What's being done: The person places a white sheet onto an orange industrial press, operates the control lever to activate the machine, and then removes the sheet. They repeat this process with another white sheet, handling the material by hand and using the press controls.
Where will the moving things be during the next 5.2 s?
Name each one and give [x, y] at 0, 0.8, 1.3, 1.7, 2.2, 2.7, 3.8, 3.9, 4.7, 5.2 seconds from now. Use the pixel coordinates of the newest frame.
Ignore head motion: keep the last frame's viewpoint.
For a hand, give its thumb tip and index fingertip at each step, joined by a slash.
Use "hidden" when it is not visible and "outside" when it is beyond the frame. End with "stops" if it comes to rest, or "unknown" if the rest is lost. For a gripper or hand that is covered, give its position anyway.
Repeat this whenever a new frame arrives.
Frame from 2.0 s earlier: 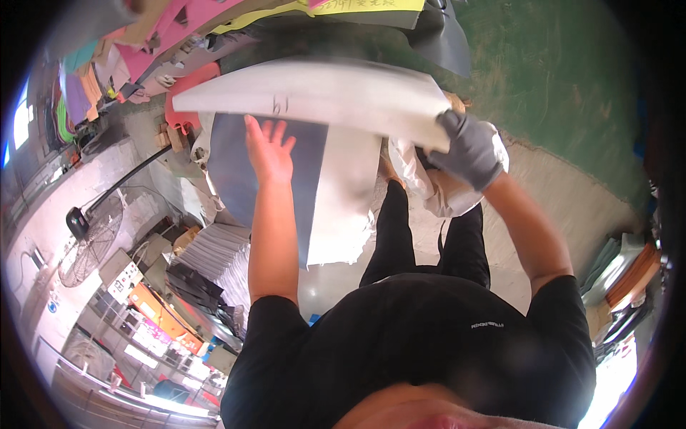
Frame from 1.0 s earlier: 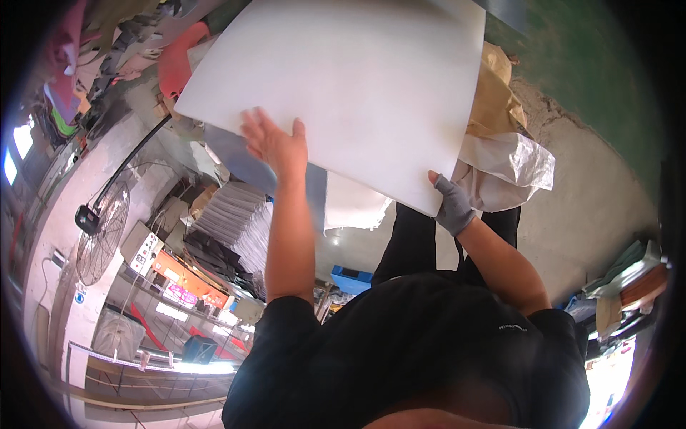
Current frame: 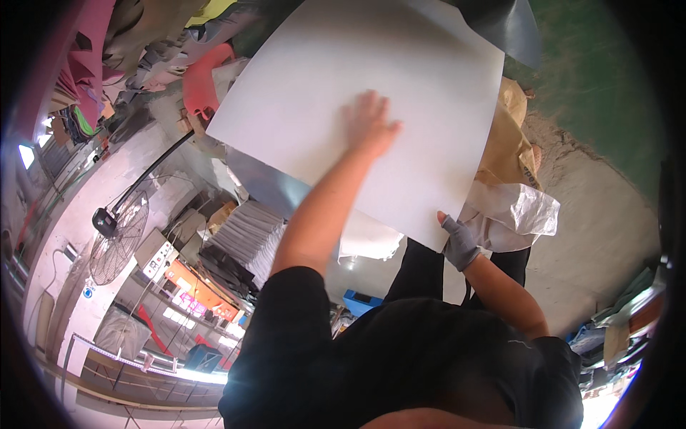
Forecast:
large white plastic board: [370, 113] [378, 102] [411, 143] [403, 146] [403, 141] [403, 143] [405, 144] [404, 145] [478, 166] [510, 158]
left hand: [398, 124]/[384, 100] [227, 108]/[214, 119] [241, 127]/[224, 136] [253, 126]/[230, 134] [260, 127]/[240, 136] [363, 135]/[348, 107] [263, 87]/[250, 97] [264, 87]/[252, 98] [282, 117]/[276, 131] [366, 164]/[352, 174]
right hand: [440, 213]/[434, 208] [463, 186]/[452, 183] [503, 232]/[486, 232] [493, 234]/[478, 234] [492, 233]/[479, 232] [489, 232]/[477, 228] [476, 234]/[466, 231] [472, 236]/[464, 231] [584, 236]/[570, 232] [614, 226]/[603, 227]

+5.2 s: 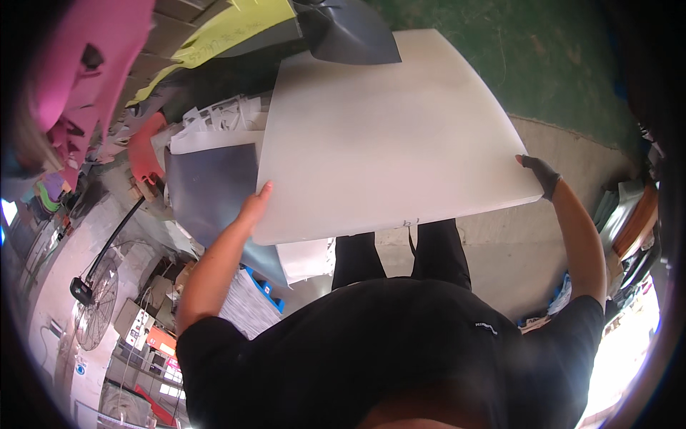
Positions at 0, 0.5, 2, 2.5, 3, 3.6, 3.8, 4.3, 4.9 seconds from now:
large white plastic board: [381, 139] [395, 138] [378, 224] [382, 254] [332, 363] outside outside [343, 413] [374, 402]
left hand: [271, 182]/[267, 196] [312, 193]/[306, 200] [285, 154]/[278, 159] [272, 230]/[262, 221] [254, 372]/[245, 349] [323, 428]/[315, 420] [347, 426]/[341, 419] [369, 417]/[369, 409] [412, 405]/[413, 398]
right hand: [517, 155]/[510, 162] [515, 170]/[508, 177] [503, 187]/[499, 194] [506, 252]/[508, 245] [506, 343]/[506, 314] outside outside [305, 413]/[298, 406] [350, 405]/[348, 399]

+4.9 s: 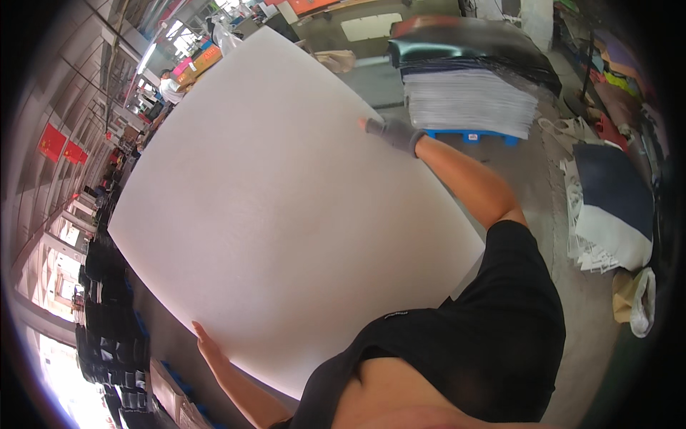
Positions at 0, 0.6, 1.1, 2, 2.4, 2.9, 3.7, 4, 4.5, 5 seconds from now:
large white plastic board: [284, 209] [341, 95] [396, 62] [445, 44] [451, 63] [442, 69] [439, 44] [439, 48] [440, 44] [449, 41]
left hand: [193, 324]/[204, 320] [241, 156]/[251, 166] [308, 56]/[312, 67] [378, 9]/[377, 19] [391, 34]/[382, 33] [391, 32]/[388, 28] [417, 49]/[413, 42] [444, 50]/[443, 42] [382, 52]/[377, 46] [320, 117]/[318, 126]
right hand: [361, 126]/[368, 135] [413, 36]/[418, 50] [472, 20]/[476, 31] [492, 12]/[500, 24] [480, 24]/[490, 21] [465, 38]/[473, 34] [435, 60]/[436, 63] [451, 68]/[450, 71] [415, 35]/[418, 37] [390, 46]/[396, 41]

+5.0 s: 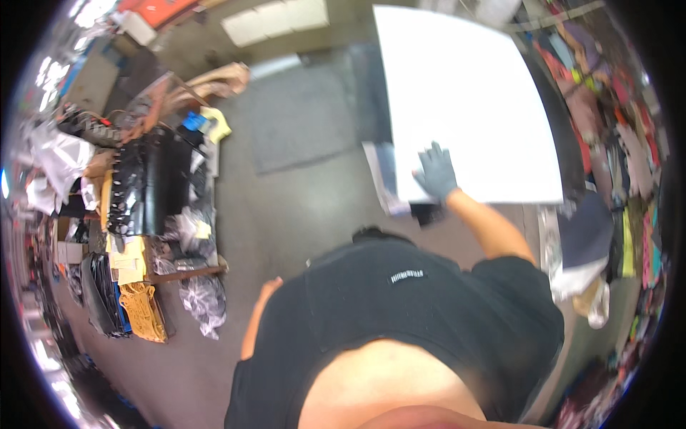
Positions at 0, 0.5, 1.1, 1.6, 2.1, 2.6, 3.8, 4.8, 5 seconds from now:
large white plastic board: [472, 107] [482, 80] stops
left hand: [283, 279]/[281, 286] [264, 237]/[266, 246] [245, 187]/[248, 191] [232, 46]/[231, 49] [257, 3]/[256, 0] outside outside outside outside
right hand: [414, 173]/[421, 154] [354, 120]/[353, 100] [288, 28]/[285, 20] [292, 18]/[295, 13] outside outside outside outside outside

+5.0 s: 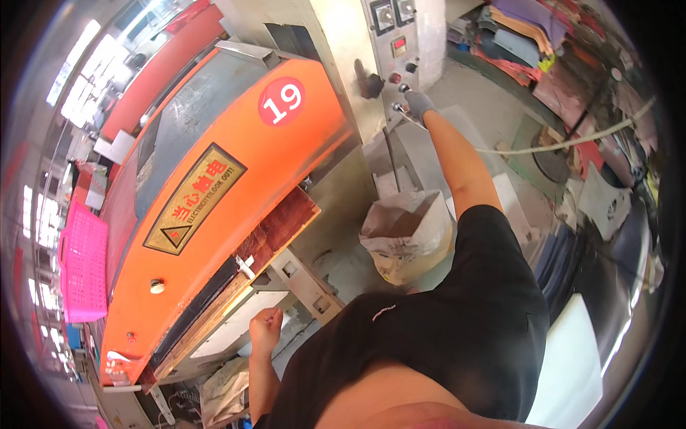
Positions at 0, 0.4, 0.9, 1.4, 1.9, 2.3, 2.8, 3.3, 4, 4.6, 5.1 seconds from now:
red wooden sliding press table with black mat: [209, 306] [209, 306] [209, 306] [197, 316] [209, 304] [219, 317] [234, 337] [251, 330] stops
sole-shaped cutting die: hidden hidden hidden hidden hidden [167, 343] [167, 343] [210, 382] outside outside outside
left hand: [279, 312]/[278, 314] [282, 321]/[280, 322] [268, 330]/[267, 332] [197, 332]/[188, 327] [207, 333]/[195, 328] [232, 373]/[218, 368] [226, 403]/[207, 397] [197, 402]/[200, 392] outside outside outside
right hand: [403, 94]/[404, 102] [402, 92]/[407, 95] [364, 147]/[368, 145] [238, 309]/[228, 294] [238, 298]/[237, 280] [266, 345]/[259, 333] [252, 391]/[240, 380] [259, 397]/[249, 384] [219, 410]/[207, 403] [220, 422]/[208, 417] outside/[212, 422]

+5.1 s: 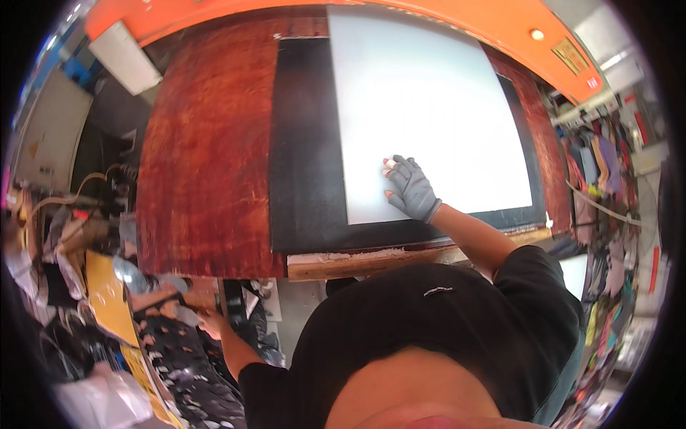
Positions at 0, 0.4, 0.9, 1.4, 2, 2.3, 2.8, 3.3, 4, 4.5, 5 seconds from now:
large white plastic board: [429, 118] [429, 118] [410, 121] [417, 109] [422, 112] [422, 112] [432, 115] [431, 128] [432, 149] [424, 145] [428, 140]
left hand: [207, 310]/[197, 312] [192, 307]/[179, 313] [322, 181]/[302, 170] [324, 160]/[311, 161] [318, 174]/[307, 176] [319, 198]/[310, 204] [312, 197]/[307, 201] [312, 207]/[301, 228] [324, 250]/[307, 268] [323, 170]/[317, 189] [325, 167]/[315, 186]
right hand: [388, 193]/[387, 172] [442, 202]/[451, 179] [517, 183]/[523, 179] [512, 171]/[513, 161] [525, 173]/[522, 164] [517, 177]/[520, 168] [535, 168]/[527, 165] [522, 199]/[516, 198] [521, 221]/[515, 220] [517, 227]/[514, 229] [515, 82]/[520, 63]

